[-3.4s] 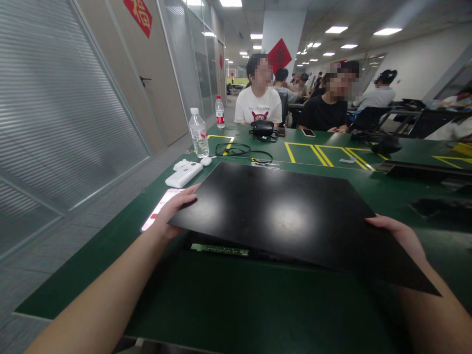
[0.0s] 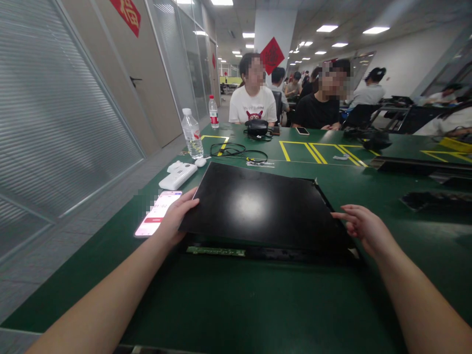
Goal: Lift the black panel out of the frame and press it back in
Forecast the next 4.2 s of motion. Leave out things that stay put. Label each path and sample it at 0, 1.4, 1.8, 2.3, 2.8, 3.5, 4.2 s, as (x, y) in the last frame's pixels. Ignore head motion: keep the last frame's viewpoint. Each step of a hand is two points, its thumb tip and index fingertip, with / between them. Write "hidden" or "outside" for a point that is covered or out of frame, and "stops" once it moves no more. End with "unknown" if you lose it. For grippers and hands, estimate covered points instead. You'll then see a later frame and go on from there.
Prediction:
left hand: (202, 200)/(206, 188) (204, 199)/(208, 187) (208, 202)/(210, 190) (207, 201)/(210, 190) (207, 201)/(211, 193) stops
right hand: (343, 210)/(344, 208) (341, 211)/(342, 209) (340, 211)/(341, 210) (333, 213)/(335, 214) stops

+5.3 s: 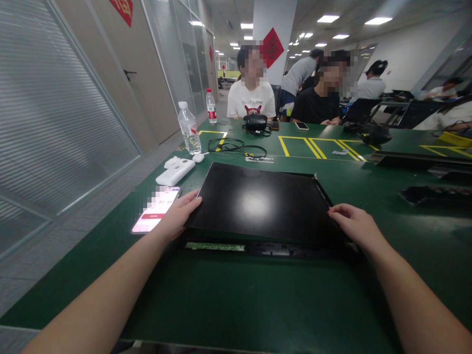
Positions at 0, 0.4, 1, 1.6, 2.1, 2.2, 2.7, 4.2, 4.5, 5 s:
left hand: (208, 200)/(211, 190) (208, 200)/(211, 190) (208, 200)/(212, 192) (209, 200)/(212, 192) (207, 200)/(211, 191) (207, 200)/(211, 191) (205, 199)/(207, 190) (207, 198)/(206, 189) (207, 204)/(207, 197) (208, 208)/(208, 203)

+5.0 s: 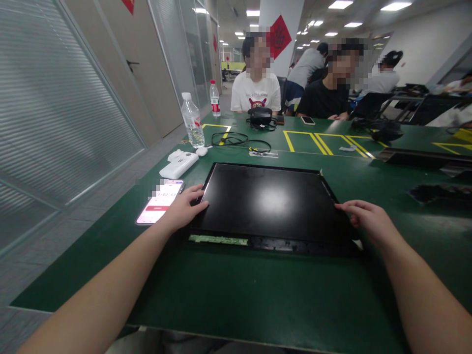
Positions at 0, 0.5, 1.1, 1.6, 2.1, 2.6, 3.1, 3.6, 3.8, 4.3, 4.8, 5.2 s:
left hand: (211, 202)/(211, 197) (210, 204)/(209, 198) (209, 206)/(209, 198) (210, 207)/(210, 198) (213, 209)/(212, 192) (211, 231)/(218, 204) (209, 232)/(219, 205) (209, 231)/(219, 205) (210, 231)/(218, 204) (206, 202)/(208, 196) (202, 202)/(207, 196) (201, 202)/(207, 191)

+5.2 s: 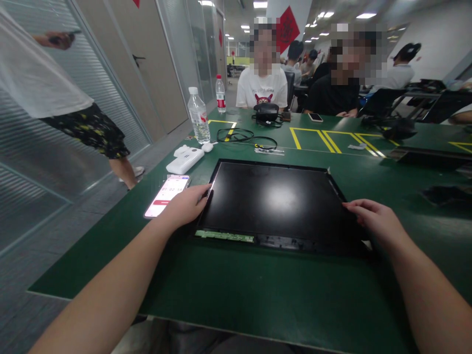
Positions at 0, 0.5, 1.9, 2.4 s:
left hand: (207, 198)/(213, 187) (209, 198)/(208, 191) (213, 191)/(205, 176) (207, 197)/(218, 183)

